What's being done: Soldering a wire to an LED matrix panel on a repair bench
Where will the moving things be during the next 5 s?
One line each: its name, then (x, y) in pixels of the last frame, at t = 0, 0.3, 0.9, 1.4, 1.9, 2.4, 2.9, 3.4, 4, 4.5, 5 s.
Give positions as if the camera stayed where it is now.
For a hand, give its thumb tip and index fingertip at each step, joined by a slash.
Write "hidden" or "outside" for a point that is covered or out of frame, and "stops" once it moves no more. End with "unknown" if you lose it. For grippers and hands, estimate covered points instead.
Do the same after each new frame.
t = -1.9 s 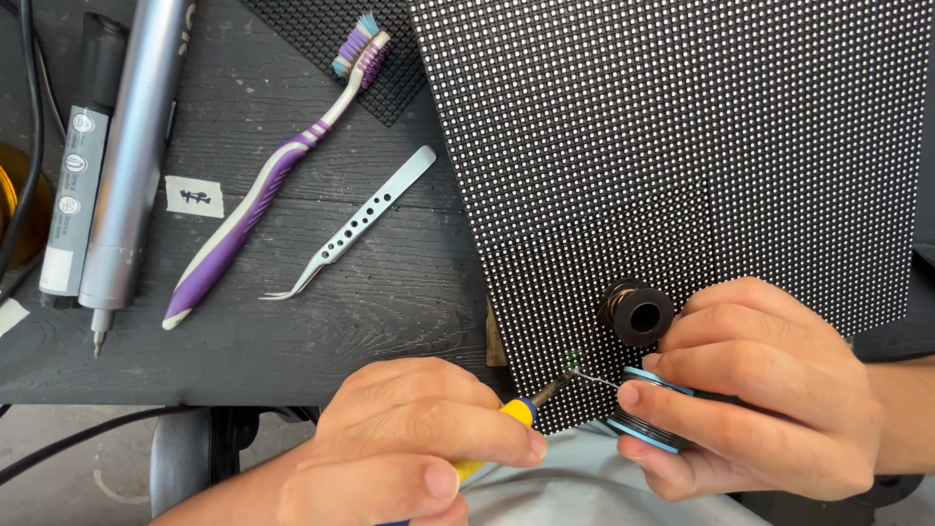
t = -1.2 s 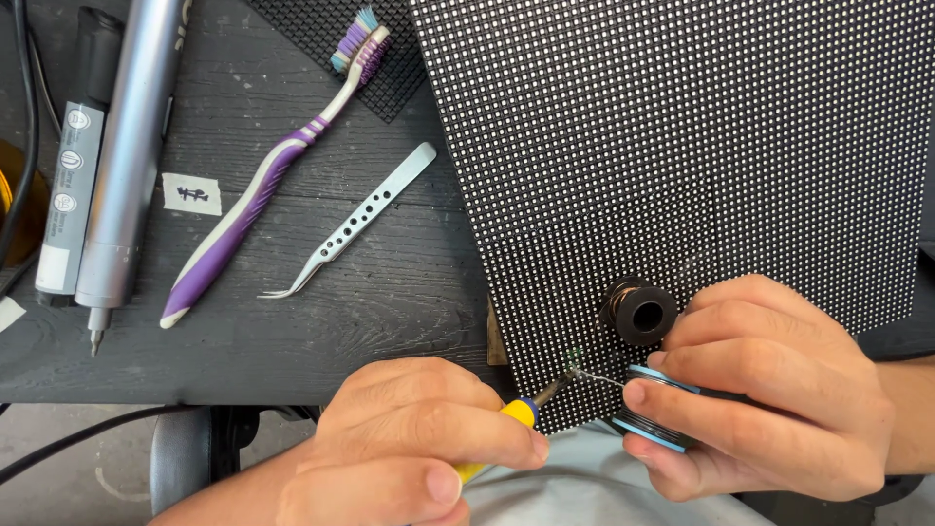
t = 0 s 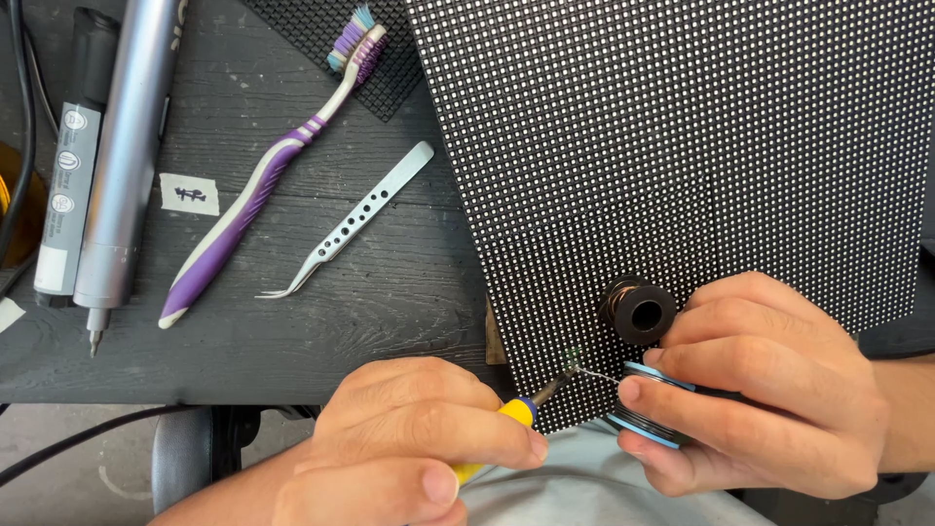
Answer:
light blue spool of solder wire: (650, 405) (652, 405) (653, 407) (653, 408) (661, 405) (676, 426) (679, 431) stops
left hand: (451, 484)/(448, 482) (447, 495)/(441, 482) (446, 498)/(446, 489) (445, 498)/(444, 486) (455, 497)/(449, 485) (459, 496)/(443, 489) (462, 504)/(443, 488) (463, 495)/(447, 488) (458, 503)/(450, 493) (460, 502)/(452, 491) (463, 494)/(448, 491)
right hand: (625, 442)/(635, 385) (632, 441)/(637, 387) (631, 440)/(637, 388) (626, 442)/(637, 388) (640, 439)/(646, 387) (665, 475)/(662, 411) stops

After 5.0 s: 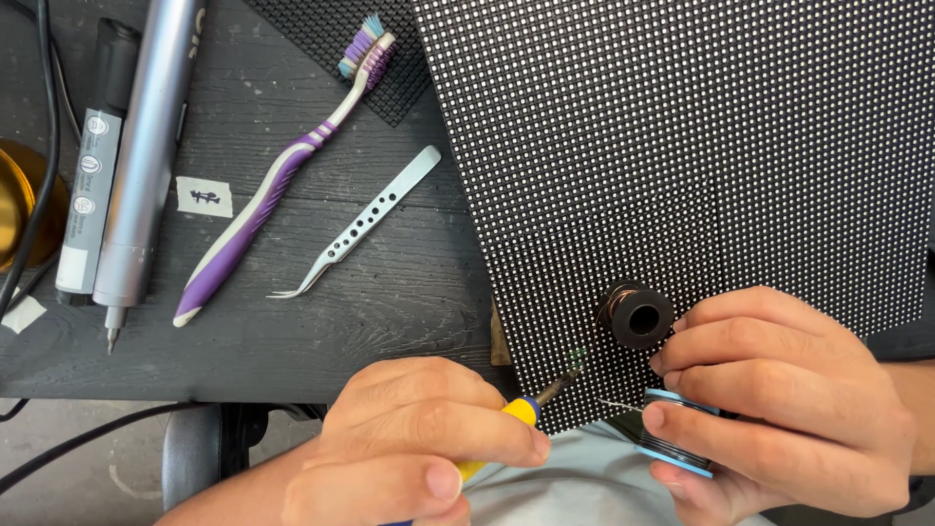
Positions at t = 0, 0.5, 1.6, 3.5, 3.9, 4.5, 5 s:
soldering iron with yellow and blue handle: (492, 437) (496, 436) (487, 441) hidden hidden hidden outside
light blue spool of solder wire: (678, 431) (678, 431) (681, 431) hidden outside stops
left hand: (460, 484)/(445, 481) (465, 483)/(448, 483) (468, 470)/(475, 472) unknown

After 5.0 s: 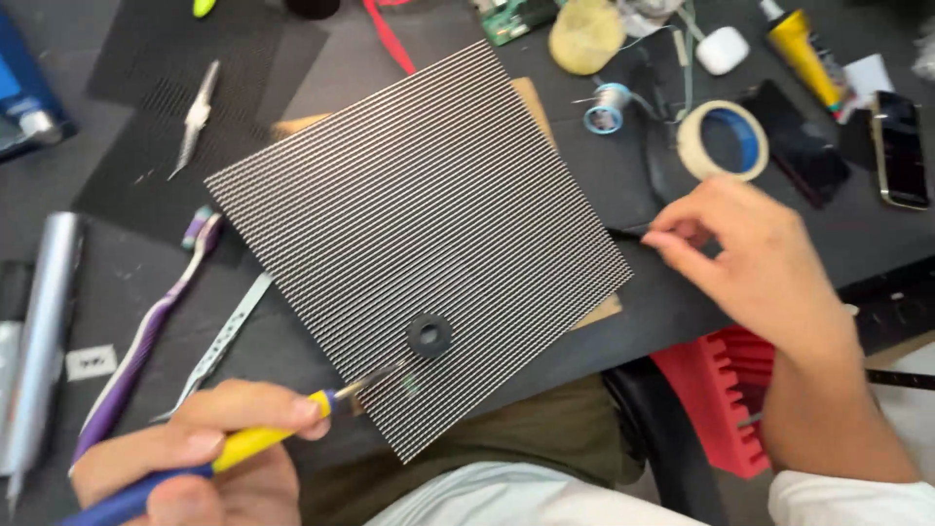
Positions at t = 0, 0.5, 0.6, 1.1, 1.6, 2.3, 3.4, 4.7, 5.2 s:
soldering iron with yellow and blue handle: (241, 447) (256, 446) (254, 454) (222, 453) (179, 487) (195, 444) (295, 481) (317, 464) (348, 463)
black spool of copper wire: (428, 336) (428, 336) (428, 336) (428, 336) (428, 336) (427, 321) (421, 297) stops
black tweezers: (654, 88) (654, 88) (660, 87) (753, 62) (538, 376) (525, 326) (495, 341) (493, 357) (496, 358)
left hand: (161, 499)/(197, 446) (186, 506)/(208, 442) (188, 520)/(204, 444) (165, 496)/(181, 449) outside/(125, 475) (201, 468)/(132, 430) (281, 487)/(336, 466) (328, 454)/(347, 461) (359, 443)/(375, 457)
right hand: (651, 242)/(657, 233) (706, 116)/(705, 103) (676, 116)/(687, 112) (749, 51)/(739, 62) (486, 397)/(452, 386) (477, 346)/(457, 346) (427, 369)/(417, 355) (434, 374)/(416, 357) (438, 372)/(422, 356)

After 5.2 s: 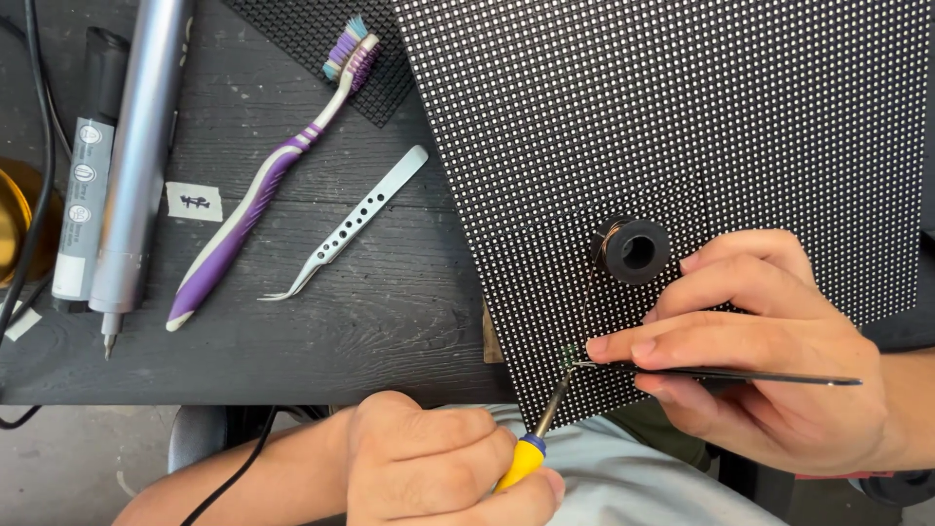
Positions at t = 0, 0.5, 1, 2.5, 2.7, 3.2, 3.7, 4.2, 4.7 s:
left hand: (540, 456)/(546, 471) (545, 442)/(550, 464) (547, 441)/(555, 463) (548, 436)/(562, 455) stops

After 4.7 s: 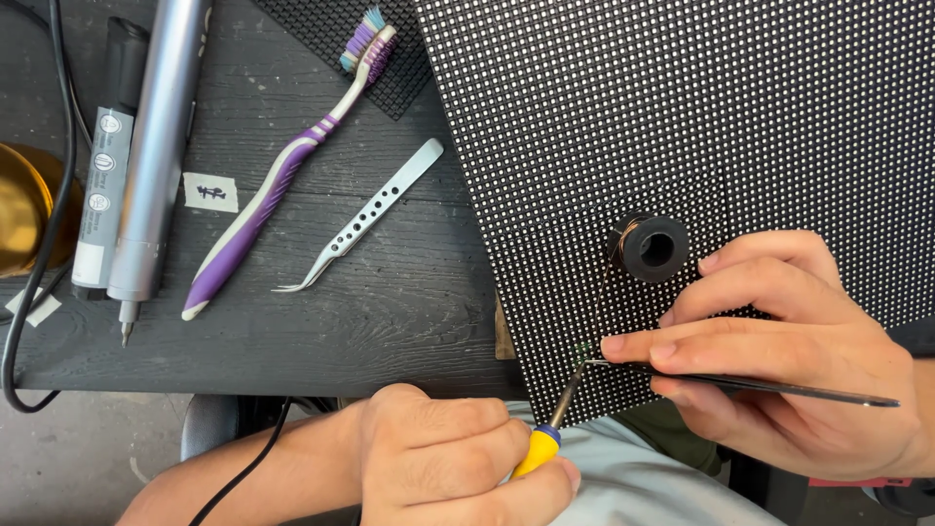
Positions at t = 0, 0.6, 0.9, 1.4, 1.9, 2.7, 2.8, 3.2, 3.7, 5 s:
left hand: (553, 444)/(565, 460) (550, 455)/(562, 460) (548, 455)/(562, 460) (550, 453)/(560, 463) (548, 455)/(556, 461) (548, 457)/(557, 463) (547, 454)/(557, 463) (542, 458)/(556, 459) (537, 465)/(557, 461) (555, 451)/(557, 469)

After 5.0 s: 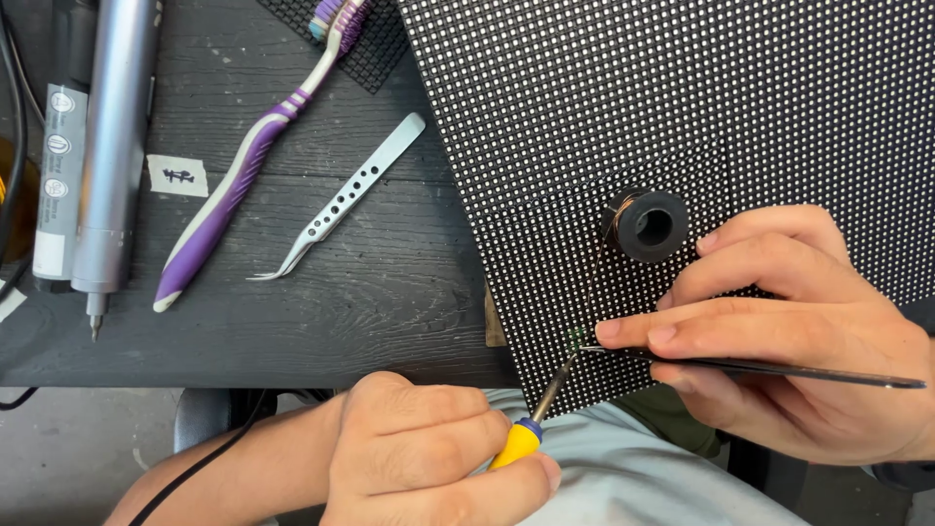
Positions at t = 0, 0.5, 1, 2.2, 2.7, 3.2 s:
left hand: (545, 449)/(548, 467) (542, 458)/(548, 469) (533, 467)/(544, 470) unknown

